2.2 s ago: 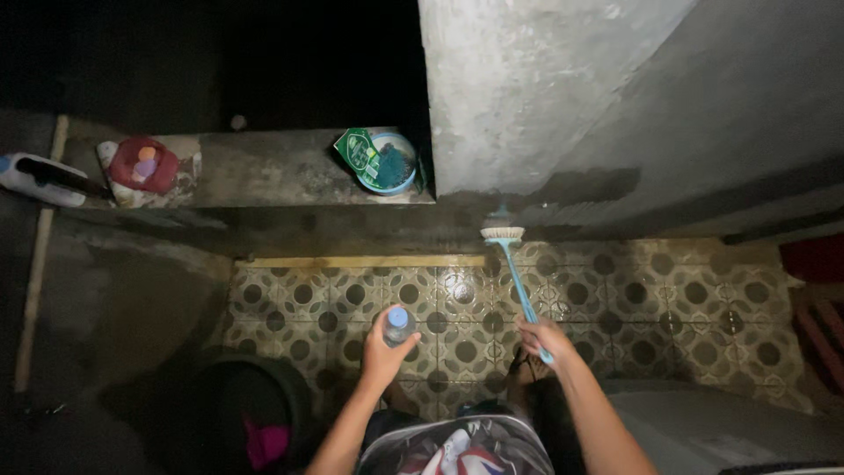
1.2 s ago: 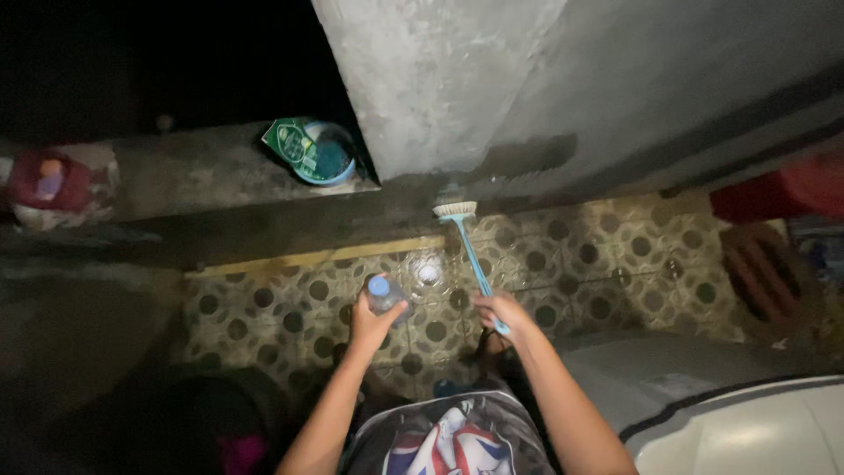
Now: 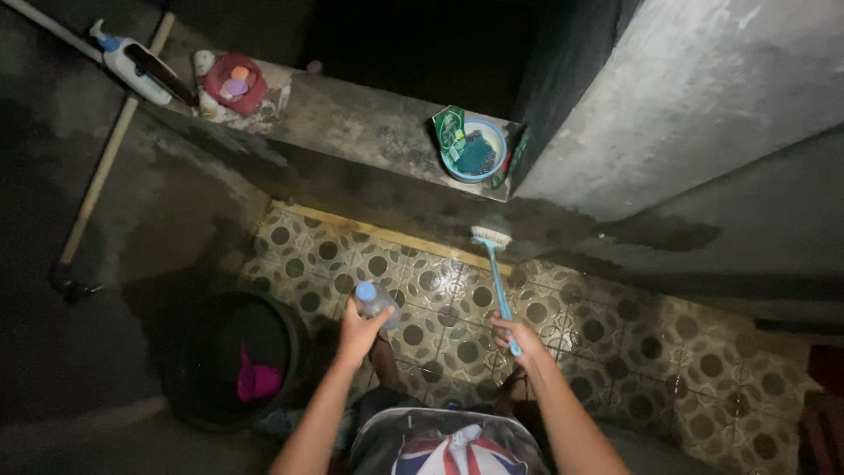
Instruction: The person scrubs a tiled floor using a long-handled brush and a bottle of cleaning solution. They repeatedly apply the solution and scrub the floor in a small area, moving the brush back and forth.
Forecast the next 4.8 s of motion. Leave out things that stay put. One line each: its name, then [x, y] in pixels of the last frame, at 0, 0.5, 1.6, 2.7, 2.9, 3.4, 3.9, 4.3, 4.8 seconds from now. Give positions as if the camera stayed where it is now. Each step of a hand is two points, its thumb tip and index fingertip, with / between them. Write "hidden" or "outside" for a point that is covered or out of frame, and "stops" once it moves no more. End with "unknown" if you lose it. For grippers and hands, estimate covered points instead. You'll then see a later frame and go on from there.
light blue long-handled scrub brush: [500, 286] [472, 270] [553, 306] [559, 297] [600, 322] [565, 302] [515, 283] [429, 234] [363, 149]
clear plastic bottle with blue cap: [374, 302] [395, 311] [415, 289] [441, 294] [453, 293] [422, 301] [398, 308] [359, 318] [304, 311]
left hand: [391, 310]/[372, 285] [412, 320]/[397, 291] [430, 302]/[416, 271] [455, 308]/[443, 272] [468, 309]/[458, 271] [437, 314]/[423, 280] [415, 321]/[398, 288] [378, 321]/[358, 299] [320, 317]/[300, 295]
right hand: [492, 316]/[494, 311] [473, 299]/[473, 297] [549, 347]/[543, 341] [549, 320]/[555, 320] [598, 374]/[593, 362] [554, 341]/[556, 337] [506, 310]/[502, 309] [475, 291]/[472, 276] [391, 183]/[403, 170]

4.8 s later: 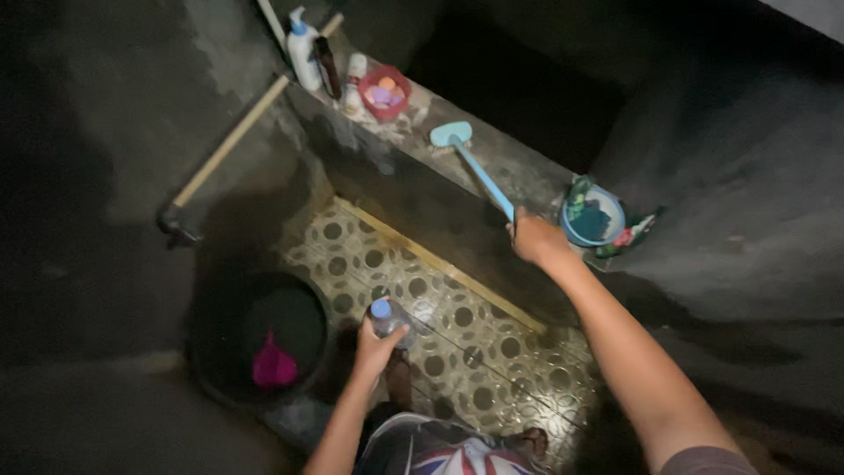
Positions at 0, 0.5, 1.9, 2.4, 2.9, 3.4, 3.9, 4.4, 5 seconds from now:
light blue long-handled scrub brush: [493, 189] [489, 209] [433, 301] [375, 293] [367, 273] [358, 269] [364, 284] [390, 304] [410, 317]
clear plastic bottle with blue cap: [389, 319] [352, 290] [361, 362] [351, 325] [370, 312] [358, 313] [350, 327] [347, 333] [369, 354]
left hand: [405, 330]/[388, 303] [368, 299]/[352, 275] [379, 369]/[360, 347] [360, 321]/[353, 320] [370, 287]/[372, 299] [369, 313]/[352, 311] [361, 324]/[343, 317] [359, 330]/[342, 322] [383, 349]/[363, 341]
right hand: [510, 227]/[522, 218] [510, 251]/[510, 228] [461, 343]/[458, 314] [398, 314]/[394, 301] [389, 302]/[383, 285] [382, 296]/[375, 281] [387, 305]/[378, 293] [416, 329]/[407, 315] [431, 339]/[422, 324]

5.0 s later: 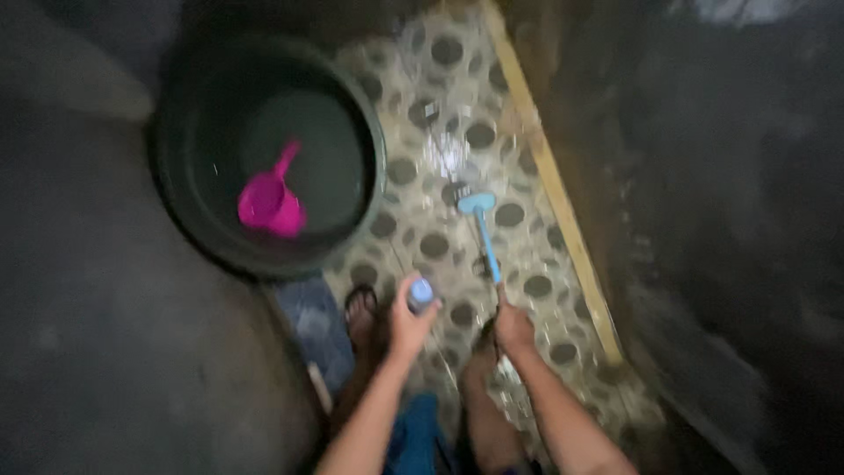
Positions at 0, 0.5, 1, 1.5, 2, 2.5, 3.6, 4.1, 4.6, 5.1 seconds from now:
light blue long-handled scrub brush: [492, 257] [479, 211] [461, 181] [463, 209] [475, 246] [477, 257] [488, 241] [490, 210] [493, 265] [507, 309]
clear plastic bottle with blue cap: [419, 296] [419, 245] [410, 276] [414, 285] [399, 293] [394, 295] [401, 258] [412, 283] [417, 302] [406, 314]
left hand: [442, 301]/[420, 272] [435, 252]/[413, 224] [426, 285]/[405, 256] [431, 292]/[410, 263] [416, 297]/[393, 269] [409, 302]/[387, 272] [416, 268]/[395, 237] [434, 285]/[408, 260] [433, 309]/[411, 281] [420, 326]/[403, 295]
right hand: [503, 306]/[502, 276] [483, 258]/[488, 233] [472, 228]/[477, 209] [469, 262]/[480, 232] [484, 297]/[491, 271] [491, 307]/[494, 280] [496, 303]/[505, 270] [499, 266]/[505, 240] [500, 311]/[505, 294] [521, 369]/[522, 334]

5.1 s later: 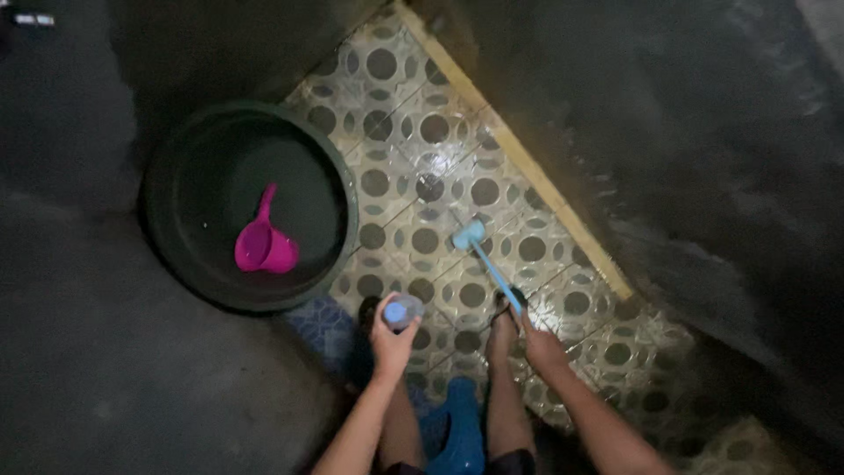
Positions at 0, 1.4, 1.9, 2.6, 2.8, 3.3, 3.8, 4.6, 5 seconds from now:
light blue long-handled scrub brush: [502, 285] [461, 231] [500, 267] [525, 287] [492, 230] [483, 257] [480, 290] [443, 227] [495, 214]
clear plastic bottle with blue cap: [402, 311] [367, 308] [401, 302] [417, 293] [426, 296] [422, 301] [403, 312] [407, 296] [418, 296]
left hand: [417, 319]/[395, 295] [383, 307]/[353, 290] [416, 303]/[389, 285] [435, 294]/[411, 289] [444, 299]/[420, 283] [437, 309]/[417, 284] [419, 319]/[397, 295] [418, 305]/[404, 273] [430, 301]/[410, 272]
right hand: [529, 337]/[522, 304] [487, 273]/[483, 245] [528, 311]/[522, 287] [543, 334]/[544, 310] [511, 276]/[509, 253] [503, 303]/[499, 278] [503, 336]/[500, 309] [466, 265]/[463, 249] [519, 264]/[517, 236]

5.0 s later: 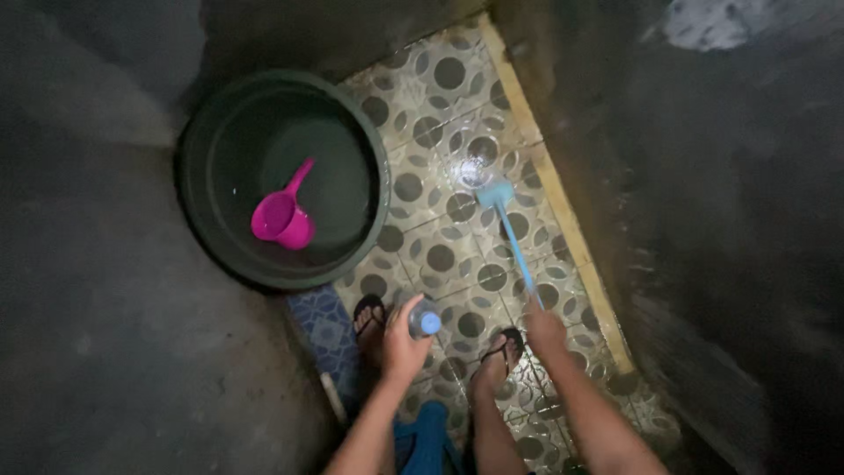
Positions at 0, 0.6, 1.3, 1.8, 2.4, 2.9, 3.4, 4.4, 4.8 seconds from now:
light blue long-handled scrub brush: [518, 255] [516, 262] [523, 268] [504, 259] [504, 222] [497, 263] [493, 269] [493, 212] [482, 300]
clear plastic bottle with blue cap: [423, 321] [472, 315] [438, 309] [448, 315] [441, 311] [427, 294] [419, 281] [419, 252] [381, 308]
left hand: [433, 329]/[423, 294] [479, 332]/[470, 293] [447, 320]/[436, 284] [459, 328]/[448, 293] [451, 323]/[436, 288] [436, 311]/[421, 276] [428, 292]/[410, 263] [430, 264]/[415, 234] [401, 311]/[380, 298]
right hand: [528, 312]/[534, 283] [516, 324]/[533, 288] [521, 328]/[537, 298] [502, 312]/[516, 285] [509, 276]/[519, 250] [498, 322]/[511, 292] [494, 329]/[506, 295] [501, 267]/[511, 240] [486, 345]/[492, 321]

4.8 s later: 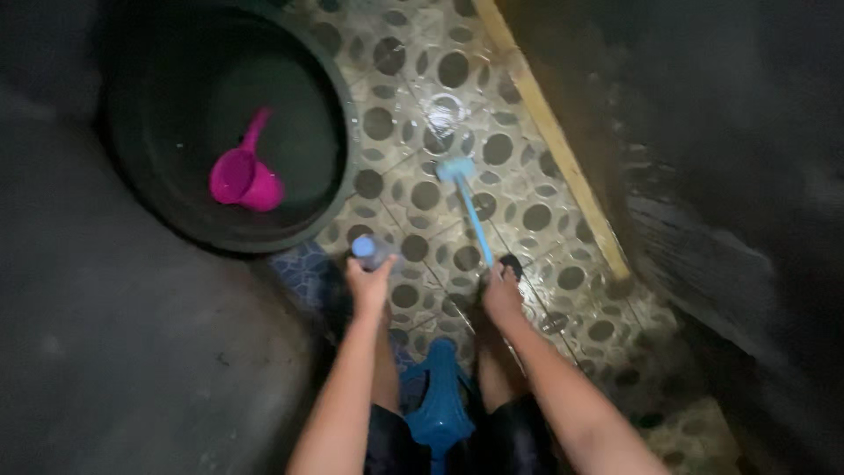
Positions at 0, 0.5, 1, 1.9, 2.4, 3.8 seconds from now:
light blue long-handled scrub brush: [477, 230] [496, 215] outside outside outside outside
clear plastic bottle with blue cap: [373, 253] [380, 260] [416, 254] [559, 315] [605, 221] [708, 150]
left hand: [395, 254]/[371, 244] [395, 268]/[374, 252] [437, 275]/[408, 225] [605, 345]/[581, 240] [636, 269]/[642, 135] [721, 211]/[776, 66]
right hand: [487, 274]/[491, 249] [515, 272]/[519, 249] [819, 472]/outside outside outside outside

